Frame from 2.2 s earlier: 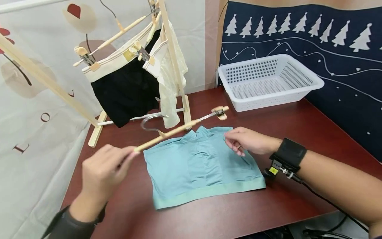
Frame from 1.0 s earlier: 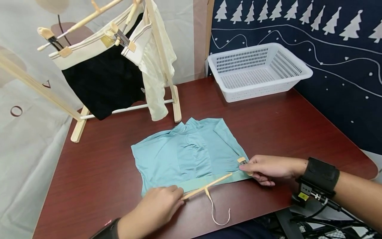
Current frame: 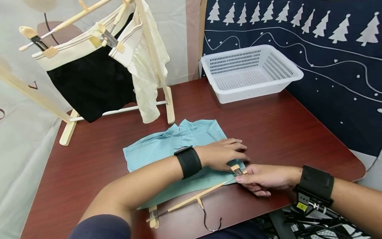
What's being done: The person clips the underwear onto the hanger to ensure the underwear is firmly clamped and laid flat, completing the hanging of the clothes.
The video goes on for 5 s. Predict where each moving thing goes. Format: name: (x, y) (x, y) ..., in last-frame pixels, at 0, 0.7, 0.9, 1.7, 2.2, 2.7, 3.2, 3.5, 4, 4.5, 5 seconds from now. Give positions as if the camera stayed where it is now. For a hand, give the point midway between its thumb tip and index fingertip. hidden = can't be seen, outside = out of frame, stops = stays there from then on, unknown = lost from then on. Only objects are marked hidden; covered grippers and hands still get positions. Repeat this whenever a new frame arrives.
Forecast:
wooden clip hanger: (198, 197) (197, 194) (198, 192) (200, 190) (197, 182) (196, 181) (197, 181) (199, 182) (196, 183) (198, 184) (195, 183)
light blue boxer briefs: (182, 156) (181, 158) (181, 157) (184, 163) (182, 163) (182, 163) (181, 163) (173, 158) (173, 158) (169, 155) (167, 152)
left hand: (244, 168) (238, 166) (232, 162) (224, 151) (224, 150) (226, 152) (227, 150) (217, 143) (162, 173) (146, 203) (141, 188)
right hand: (249, 185) (248, 182) (246, 179) (245, 171) (243, 169) (241, 167) (242, 170) (243, 164) (193, 180) (165, 201) (161, 196)

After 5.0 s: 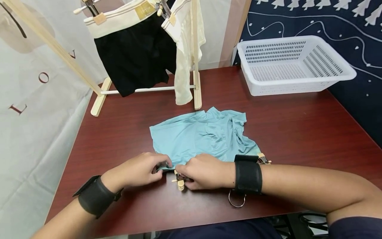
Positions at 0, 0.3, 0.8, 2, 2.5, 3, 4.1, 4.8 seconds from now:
wooden clip hanger: (223, 174) (222, 173) (221, 169) (219, 169) (220, 169) (220, 169) (194, 142) (94, 110)
light blue boxer briefs: (202, 139) (201, 139) (201, 137) (202, 137) (200, 139) (205, 141) (198, 154) (106, 136)
left hand: (167, 170) (168, 168) (167, 172) (169, 166) (169, 168) (173, 165) (161, 151) (69, 122)
right hand: (187, 181) (183, 181) (182, 176) (179, 168) (204, 160) (231, 173) (212, 139) (203, 52)

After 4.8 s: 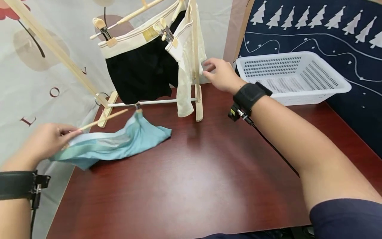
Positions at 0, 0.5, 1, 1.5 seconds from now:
wooden clip hanger: (103, 120) (82, 72) (84, 9) hidden
light blue boxer briefs: (113, 144) (91, 119) (93, 79) hidden
left hand: (80, 131) (55, 88) (57, 27) unknown
right hand: (204, 67) (194, 50) (195, 53) unknown

